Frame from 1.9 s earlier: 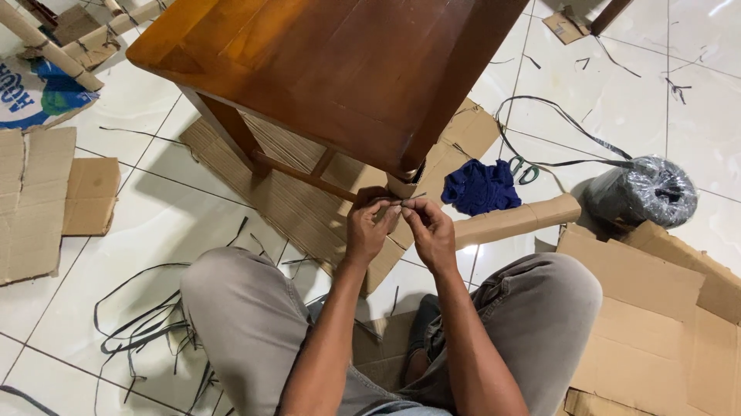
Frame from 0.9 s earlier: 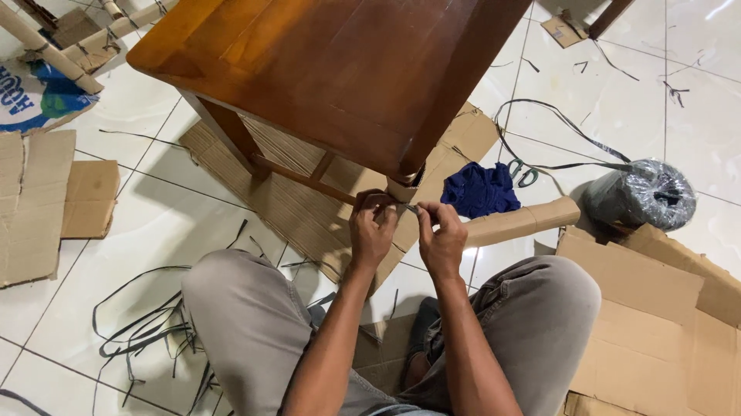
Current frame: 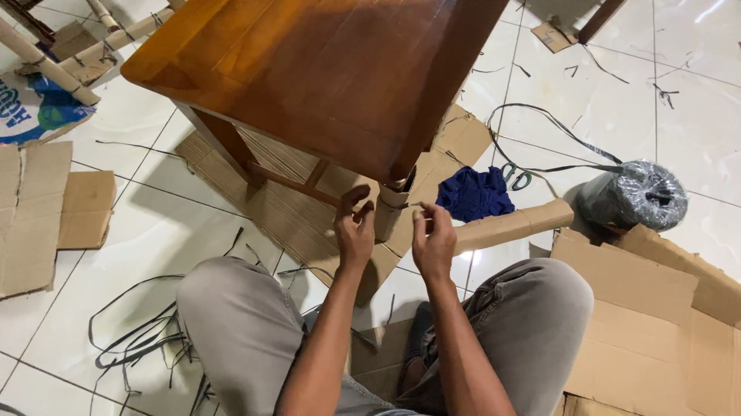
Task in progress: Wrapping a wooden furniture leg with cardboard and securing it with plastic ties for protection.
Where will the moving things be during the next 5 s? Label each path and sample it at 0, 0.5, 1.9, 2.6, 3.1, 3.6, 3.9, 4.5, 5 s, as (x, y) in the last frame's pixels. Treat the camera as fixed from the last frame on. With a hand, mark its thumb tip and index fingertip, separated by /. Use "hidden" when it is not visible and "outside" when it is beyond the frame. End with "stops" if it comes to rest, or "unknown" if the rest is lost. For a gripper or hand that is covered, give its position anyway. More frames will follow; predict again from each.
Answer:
black plastic tie: hidden hidden (315, 262) (341, 267) (357, 263) (372, 250) (385, 237) (383, 207) (376, 206)
left hand: (374, 206)/(371, 190) (386, 218)/(383, 199) (285, 265)/(281, 257) (339, 255)/(337, 256) (349, 248)/(351, 250) (367, 239)/(368, 242) (368, 233)/(366, 234) (371, 203)/(374, 195) (372, 206)/(368, 208)
right hand: (415, 212)/(419, 208) (395, 223)/(405, 201) (350, 298)/(344, 286) (342, 268)/(342, 268) (358, 271)/(362, 272) (367, 270)/(373, 259) (404, 248)/(400, 253) (397, 199)/(399, 203) (397, 199)/(398, 206)

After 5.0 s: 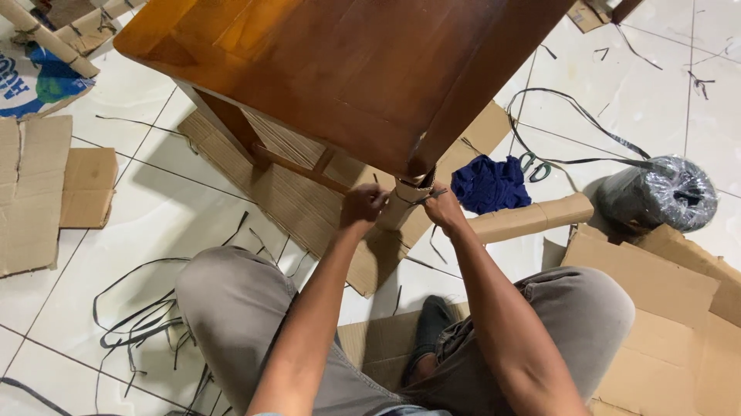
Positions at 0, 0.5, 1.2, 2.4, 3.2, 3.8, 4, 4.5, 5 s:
black plastic tie: (391, 194) (392, 208) (402, 226) (392, 225) (399, 221) (395, 217) (394, 218) (398, 217) (402, 217)
left hand: (387, 194)/(382, 195) (365, 216)/(365, 219) (400, 220)/(402, 221) (394, 236)/(394, 234) (395, 230)/(396, 224) (393, 216)/(391, 219) (389, 210)/(390, 213) (389, 208)/(394, 207) (396, 229)/(399, 220)
right hand: (415, 188)/(415, 195) (423, 204)/(420, 208) (405, 233)/(402, 228) (394, 223)/(397, 218) (405, 230)/(403, 220) (400, 222)/(400, 220) (401, 222)/(401, 222) stops

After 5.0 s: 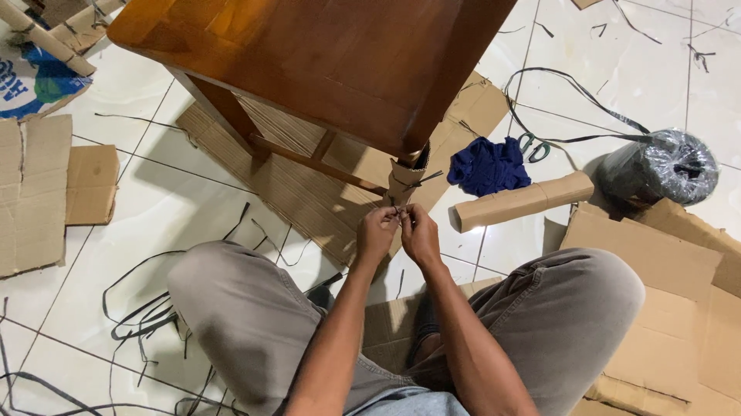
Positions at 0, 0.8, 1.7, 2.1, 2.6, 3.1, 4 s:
left hand: (394, 222)/(397, 213) (388, 213)/(388, 227) (385, 212)/(382, 219) (383, 209)/(390, 229) (387, 208)/(393, 223) (385, 202)/(389, 217) (398, 201)/(396, 207)
right hand: (404, 215)/(401, 214) (413, 184)/(415, 186) (411, 178)/(417, 182) (413, 172)/(418, 180) (414, 199)/(410, 206) (401, 212)/(400, 203) (406, 208)/(401, 207)

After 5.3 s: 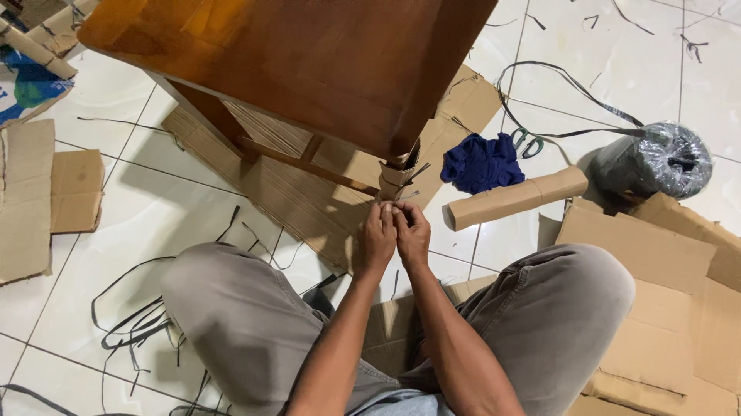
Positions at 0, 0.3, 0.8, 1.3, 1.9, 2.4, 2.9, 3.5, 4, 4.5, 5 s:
black plastic tie: (394, 202) (393, 204) (391, 207) (393, 208) (389, 212) (441, 215) stops
black plastic tie: hidden hidden hidden hidden hidden hidden hidden hidden (262, 287) (266, 286) (310, 249)
left hand: (388, 209)/(393, 210) (389, 211)/(392, 209) (384, 208)/(383, 210) (380, 211)/(383, 209) (379, 213)/(383, 210) (369, 233)/(369, 226) (348, 256)/(349, 253) (315, 280)/(313, 276) (282, 303)/(268, 292) (291, 304)/(273, 299) (300, 255)/(301, 248)
right hand: (395, 210)/(395, 205) (395, 210)/(394, 205) (397, 211)/(397, 208) (413, 208)/(419, 204) (414, 223)/(412, 226) (402, 240)/(398, 242) (373, 247)/(375, 248) (357, 258)/(357, 258) (352, 262)/(353, 262) (347, 264)/(348, 264) (339, 253)/(340, 256)

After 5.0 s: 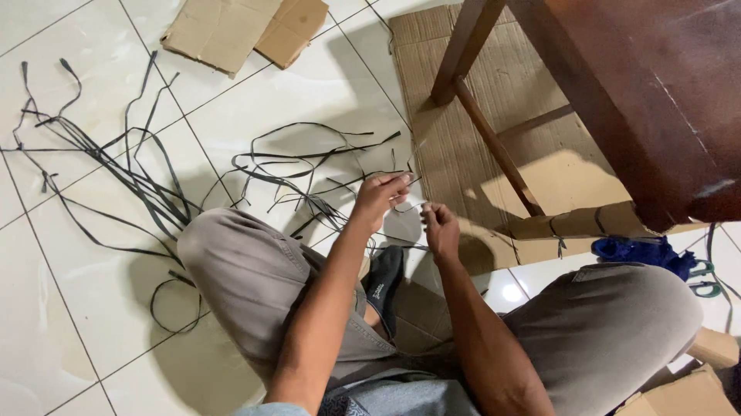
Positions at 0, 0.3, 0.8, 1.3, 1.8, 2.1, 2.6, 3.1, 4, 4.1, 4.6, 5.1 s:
black plastic tie: (413, 183) (426, 183) (436, 197) (471, 229) (470, 223) (469, 226) (474, 226) (468, 226) (470, 231) (470, 236) (468, 235) (469, 228)
left hand: (404, 180)/(406, 177) (420, 180)/(420, 178) (439, 180)/(429, 179) (457, 195)/(446, 194) (458, 201)/(458, 202) (463, 222)/(467, 216) (472, 205)/(477, 204) (472, 210)/(479, 209) (457, 220)/(458, 223) (463, 230)/(462, 230) (470, 238)/(469, 236) (456, 238)/(463, 234)
right hand: (426, 208)/(424, 212) (440, 186)/(431, 185) (439, 197)/(440, 205) (494, 264)/(489, 267) (502, 229)/(498, 231) (491, 221)/(492, 213) (490, 219)/(491, 214) (492, 217)/(493, 217) (484, 237)/(481, 242) (477, 236)/(474, 240) (462, 244)/(462, 244) (471, 226)/(472, 228)

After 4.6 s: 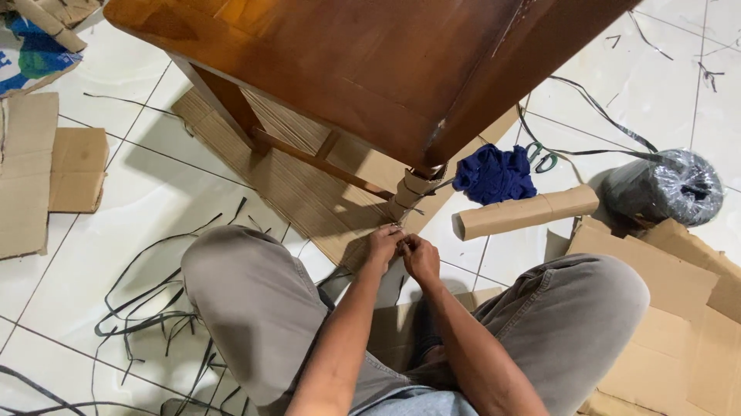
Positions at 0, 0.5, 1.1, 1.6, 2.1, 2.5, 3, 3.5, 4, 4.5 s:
left hand: (404, 231)/(403, 229) (394, 238)/(397, 231) (385, 229)/(391, 226) (386, 227)/(391, 228) (386, 224)/(390, 225) (389, 221)/(388, 219) (394, 222)/(395, 220) (392, 228)/(394, 227) (382, 222)/(381, 234) (377, 220)/(379, 225)
right hand: (403, 246)/(402, 245) (400, 227)/(401, 226) (403, 230)/(405, 229) (406, 226)/(405, 222) (399, 229)/(398, 224) (398, 226)/(399, 225) (400, 226)/(401, 222) (402, 230)/(402, 223) (414, 216)/(417, 217) (412, 217)/(412, 219)

